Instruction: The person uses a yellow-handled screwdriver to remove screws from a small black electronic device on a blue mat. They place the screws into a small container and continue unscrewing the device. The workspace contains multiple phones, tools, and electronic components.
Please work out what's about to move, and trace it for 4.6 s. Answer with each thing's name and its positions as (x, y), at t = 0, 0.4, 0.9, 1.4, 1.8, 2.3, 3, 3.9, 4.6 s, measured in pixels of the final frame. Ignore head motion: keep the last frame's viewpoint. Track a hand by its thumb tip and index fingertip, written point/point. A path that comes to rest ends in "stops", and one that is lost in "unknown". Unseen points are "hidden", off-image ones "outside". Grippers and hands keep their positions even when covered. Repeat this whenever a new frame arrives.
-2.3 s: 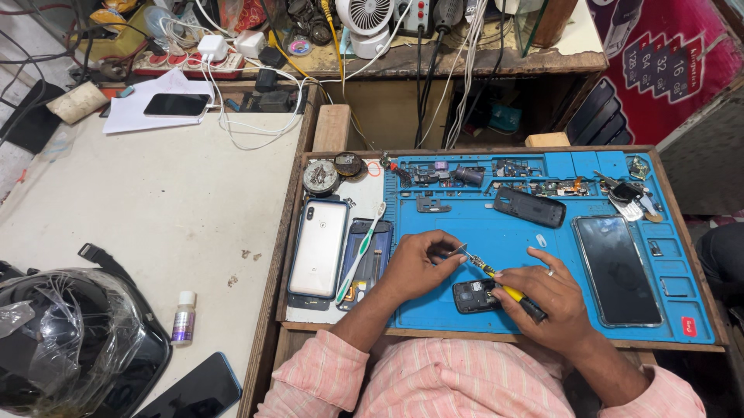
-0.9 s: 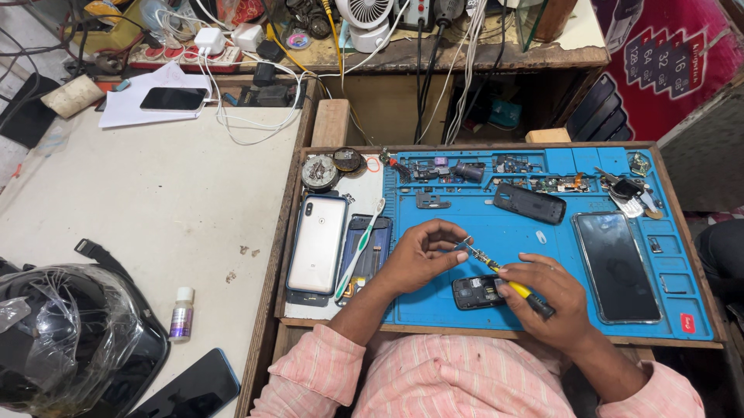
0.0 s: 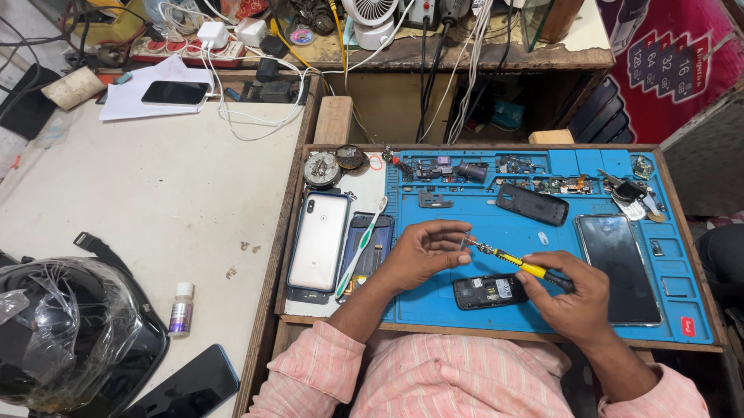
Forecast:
small square metal plate: (464, 243) (464, 245) (465, 244) (464, 242) (465, 242) (466, 248) (477, 266) (466, 249) (472, 262)
left hand: (467, 259)/(470, 229) (465, 268)/(470, 233) (466, 268)/(469, 232) (467, 265)/(466, 230) (467, 268)/(468, 231) (471, 277)/(469, 234) (481, 301)/(476, 249) (474, 272)/(467, 234) (471, 285)/(477, 247)
right hand: (522, 274)/(530, 256) (520, 274)/(528, 260) (522, 272)/(527, 258) (515, 271)/(523, 255) (515, 272)/(522, 255) (516, 269)/(519, 255) (506, 272)/(503, 256) (517, 269)/(524, 250) (542, 268)/(552, 251)

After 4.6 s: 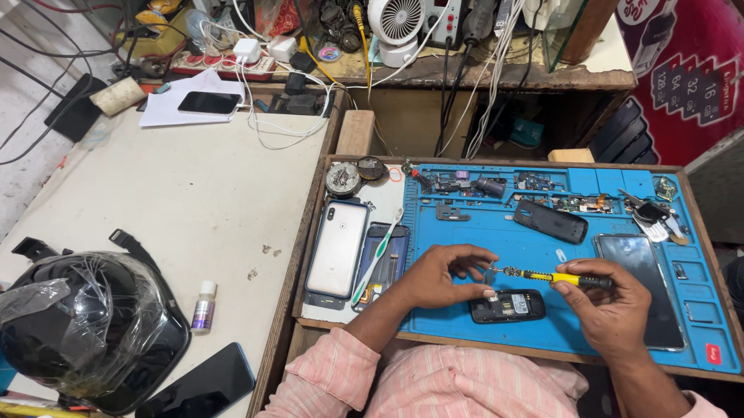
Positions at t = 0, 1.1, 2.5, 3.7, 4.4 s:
yellow-handled screwdriver: (555, 278) (565, 290) (555, 297) (552, 299) (546, 304)
small square metal plate: (489, 275) (486, 276) (464, 233) (398, 197) (342, 156)
left hand: (488, 298)/(495, 261) (488, 299)/(492, 265) (473, 251)/(465, 220) (392, 212)/(393, 184) (344, 168)/(332, 141)
right hand: (560, 286)/(571, 268) (544, 291)/(544, 280) (541, 294)/(545, 284) (535, 298)/(542, 286) (532, 303)/(536, 291)

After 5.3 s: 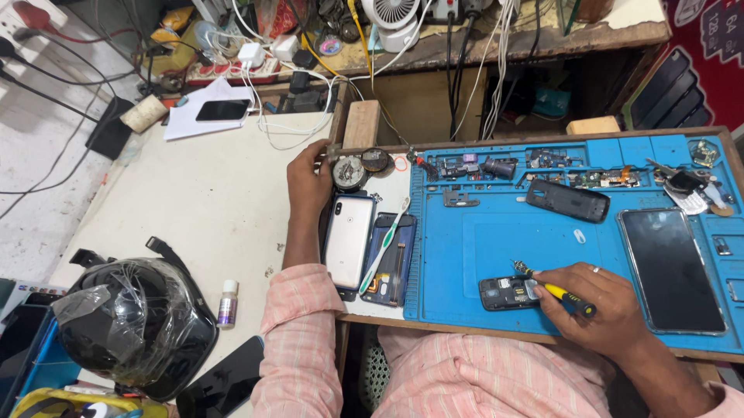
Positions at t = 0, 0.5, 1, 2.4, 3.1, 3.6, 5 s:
flat black plastic phone part: (459, 200) (459, 200) (459, 200) (459, 200) (459, 200) (459, 200) (452, 182)
left hand: (326, 158)/(327, 140) (331, 161)/(347, 146) (336, 154)/(348, 144) (363, 151)/(366, 143) (424, 188)/(427, 184) (429, 186)/(422, 186) (444, 182)/(450, 179)

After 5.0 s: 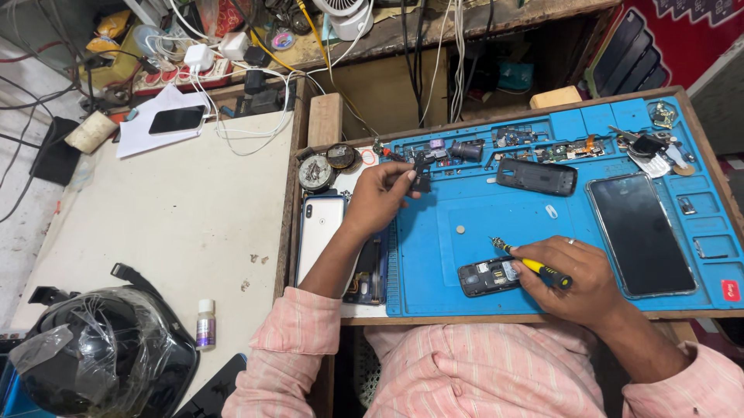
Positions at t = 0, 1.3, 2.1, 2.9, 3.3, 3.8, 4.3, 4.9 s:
yellow-handled screwdriver: (529, 264) (531, 268) (526, 266) (531, 260) (533, 256) (527, 254) (550, 244) (534, 238)
flat black plastic phone part: (420, 173) (429, 208) (425, 211) (424, 288) hidden hidden hidden hidden
left hand: (413, 174)/(418, 170) (422, 212)/(421, 196) (420, 215)/(416, 204) (423, 281)/(438, 276) (387, 250)/(384, 247) (245, 170)/(199, 150) (437, 260)/(437, 201) (469, 309)/(463, 261)
right hand: (516, 267)/(518, 252) (516, 265)/(516, 254) (514, 266)/(513, 254) (516, 261)/(517, 248) (519, 255)/(520, 242) (515, 260)/(516, 247) (538, 247)/(541, 234) (517, 237)/(522, 228)

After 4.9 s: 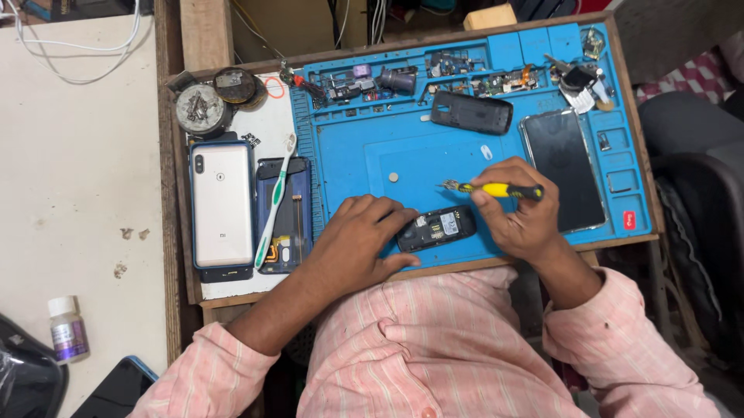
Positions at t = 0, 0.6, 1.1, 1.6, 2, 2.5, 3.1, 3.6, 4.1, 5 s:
yellow-handled screwdriver: (491, 189) (454, 191) (456, 201) (451, 195) (449, 202) (453, 210) (435, 200) (435, 202) (436, 200) (447, 200)
tiny round silver component: (393, 176) (407, 191) (406, 204) (409, 203) (407, 208) (409, 211) stops
left hand: (418, 268)/(411, 215) (407, 199)/(405, 187) (406, 211)/(407, 198) (406, 213)/(410, 197) (409, 216)/(409, 200) (410, 221)/(409, 206) stops
right hand: (472, 188)/(478, 179) (443, 195)/(442, 186) (443, 200)/(442, 193) (437, 201)/(434, 191) (434, 208)/(433, 197) (440, 218)/(441, 200) (428, 211)/(455, 177) (426, 213)/(445, 187) (425, 211)/(447, 184) (436, 213)/(469, 176)

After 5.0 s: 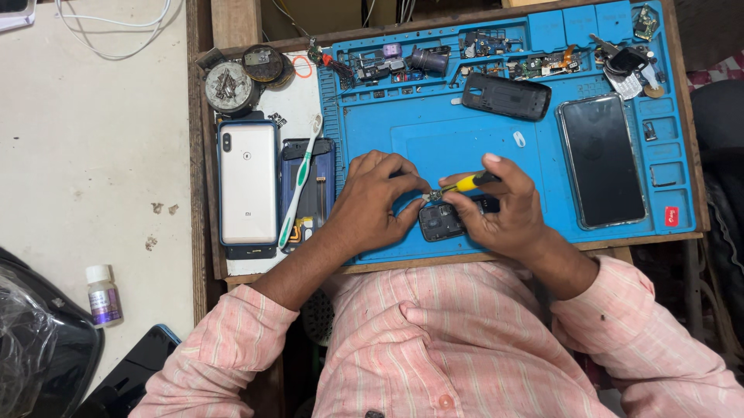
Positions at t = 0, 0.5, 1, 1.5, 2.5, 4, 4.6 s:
yellow-handled screwdriver: (463, 185) (448, 192) (469, 177) (462, 187) (438, 197) (449, 188) (455, 184)
right hand: (450, 198)/(487, 160) (434, 202)/(456, 179) (454, 188)/(493, 151) (448, 200)/(477, 166) (425, 207)/(446, 180) (436, 203)/(460, 172) (443, 203)/(478, 166)

